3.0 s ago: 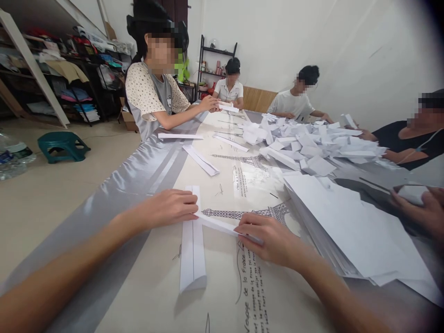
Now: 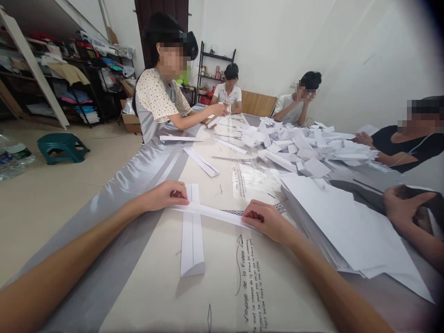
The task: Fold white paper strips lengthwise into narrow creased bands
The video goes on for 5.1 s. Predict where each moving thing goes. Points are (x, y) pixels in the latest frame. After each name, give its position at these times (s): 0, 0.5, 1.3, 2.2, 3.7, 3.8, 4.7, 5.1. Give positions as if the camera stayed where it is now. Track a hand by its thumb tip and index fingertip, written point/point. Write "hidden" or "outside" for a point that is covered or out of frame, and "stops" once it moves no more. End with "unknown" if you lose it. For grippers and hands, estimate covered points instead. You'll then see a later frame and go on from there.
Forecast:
left hand: (191, 202)/(184, 205) (186, 200)/(184, 203) (186, 198)/(186, 208) (196, 205)/(202, 209) (206, 214)/(187, 215) (205, 212)/(186, 215) (188, 198)/(190, 202) (187, 198)/(188, 202)
right hand: (244, 217)/(250, 223) (247, 215)/(250, 222) (248, 219)/(243, 226) (241, 221)/(234, 224) (237, 225)/(245, 238) (237, 225)/(246, 238) (243, 219)/(259, 232) (245, 217)/(262, 231)

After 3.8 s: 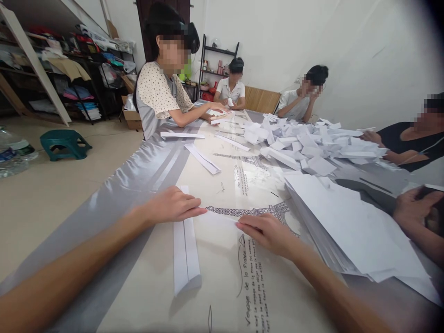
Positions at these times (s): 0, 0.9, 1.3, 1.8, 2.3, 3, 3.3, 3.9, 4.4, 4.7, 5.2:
folded white paper strip: (216, 218) (214, 210) (214, 209) (213, 207) (212, 205) (212, 207) (211, 207) (213, 204) (219, 198) stops
left hand: (205, 211)/(186, 213) (188, 196)/(190, 200) (187, 196)/(188, 200) (182, 192)/(182, 198) (180, 190)/(177, 198) (185, 193)/(179, 202) (183, 194)/(176, 203) (187, 193)/(182, 202) (193, 201)/(200, 193) (197, 206)/(194, 198) (195, 196)/(189, 194)
right hand: (239, 225)/(248, 238) (245, 218)/(262, 232) (247, 216)/(264, 230) (247, 215)/(259, 229) (248, 214)/(261, 229) (249, 213)/(262, 229) (251, 212)/(263, 228) (253, 205)/(253, 218) (261, 195)/(264, 211) (263, 195)/(259, 204) (267, 191)/(263, 202)

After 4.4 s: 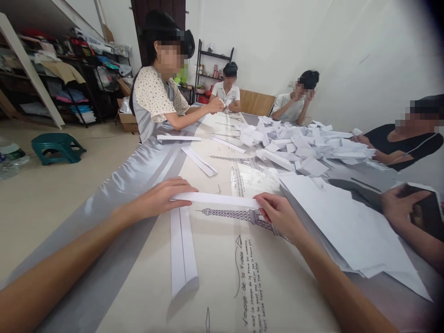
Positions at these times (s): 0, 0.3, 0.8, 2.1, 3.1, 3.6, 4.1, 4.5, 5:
folded white paper strip: (216, 200) (216, 202) (217, 201) (213, 209) (208, 194) (207, 197) (216, 198) stops
left hand: (191, 204)/(197, 196) (194, 209)/(191, 201) (192, 199)/(186, 197) (187, 210)/(190, 211) (177, 173)/(175, 162) (218, 231)/(218, 224) unknown
right hand: (257, 197)/(260, 212) (258, 196)/(255, 206) (262, 193)/(259, 203) (255, 203)/(252, 204) (243, 218)/(237, 216) (223, 239)/(216, 231) (224, 236)/(222, 241) (228, 230)/(222, 228) (229, 241)/(224, 241)

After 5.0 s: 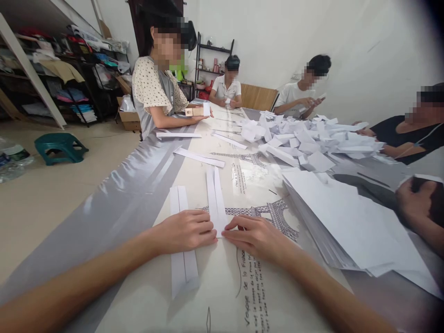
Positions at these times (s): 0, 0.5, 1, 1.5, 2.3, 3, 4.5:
left hand: (214, 236)/(209, 237) (216, 248)/(213, 240) (214, 242)/(209, 246) (213, 246)/(215, 244) (212, 245)/(213, 247) (209, 243)/(213, 248) (214, 237)/(217, 229)
right hand: (229, 239)/(224, 239) (233, 240)/(227, 239) (235, 242)/(227, 244) (236, 239)/(248, 253) (237, 240)/(239, 251) (230, 236)/(224, 229) (231, 236)/(231, 240)

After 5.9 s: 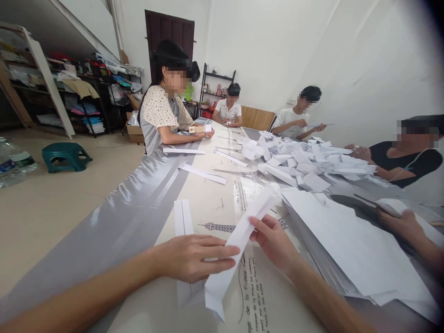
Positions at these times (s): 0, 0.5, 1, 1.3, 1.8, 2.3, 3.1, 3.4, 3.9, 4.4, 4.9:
folded white paper strip: (238, 242) (238, 232) (227, 245) (223, 247) (222, 245) (218, 246) (209, 263) (199, 266) (191, 270) (186, 271) (184, 278)
left hand: (216, 262)/(237, 267) (214, 224)/(229, 217) (220, 250)/(190, 242) (216, 253)/(186, 241) (214, 249)/(184, 237) (214, 246)/(193, 249) (213, 251)/(197, 257) (213, 250)/(200, 256) (214, 251)/(204, 259) (215, 250)/(200, 258) (218, 256)/(200, 261)
right hand: (251, 218)/(248, 220) (253, 216)/(255, 224) (262, 209)/(262, 221) (261, 210)/(263, 224) (261, 210)/(267, 226) (258, 213)/(262, 226) (246, 225)/(247, 234) (241, 230)/(241, 236) (238, 234)/(238, 245) (238, 237)/(238, 248) (236, 237)/(234, 248)

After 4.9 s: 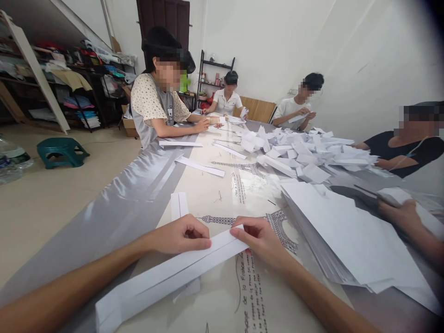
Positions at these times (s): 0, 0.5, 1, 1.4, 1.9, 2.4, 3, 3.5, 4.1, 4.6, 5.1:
folded white paper strip: (179, 271) (179, 270) (178, 270) (192, 255) (206, 244) (216, 235) (226, 232) (228, 212) (184, 174) (176, 169) (170, 165)
left hand: (213, 249)/(196, 254) (212, 256)/(194, 253) (212, 252)/(192, 249) (212, 250)/(191, 245) (210, 249)/(190, 247) (211, 249)/(191, 246) (212, 251)/(192, 249) (210, 227)/(189, 233) (182, 184)/(179, 193) (170, 181)/(171, 180) (160, 179)/(162, 173)
right hand: (232, 229)/(230, 240) (234, 230)/(234, 245) (235, 227)/(234, 243) (244, 215)/(251, 235) (248, 212)/(261, 234) (246, 215)/(265, 240) (243, 217)/(254, 244) (254, 206)/(254, 228) (251, 206)/(249, 228) (255, 204)/(251, 225) (255, 205)/(251, 226)

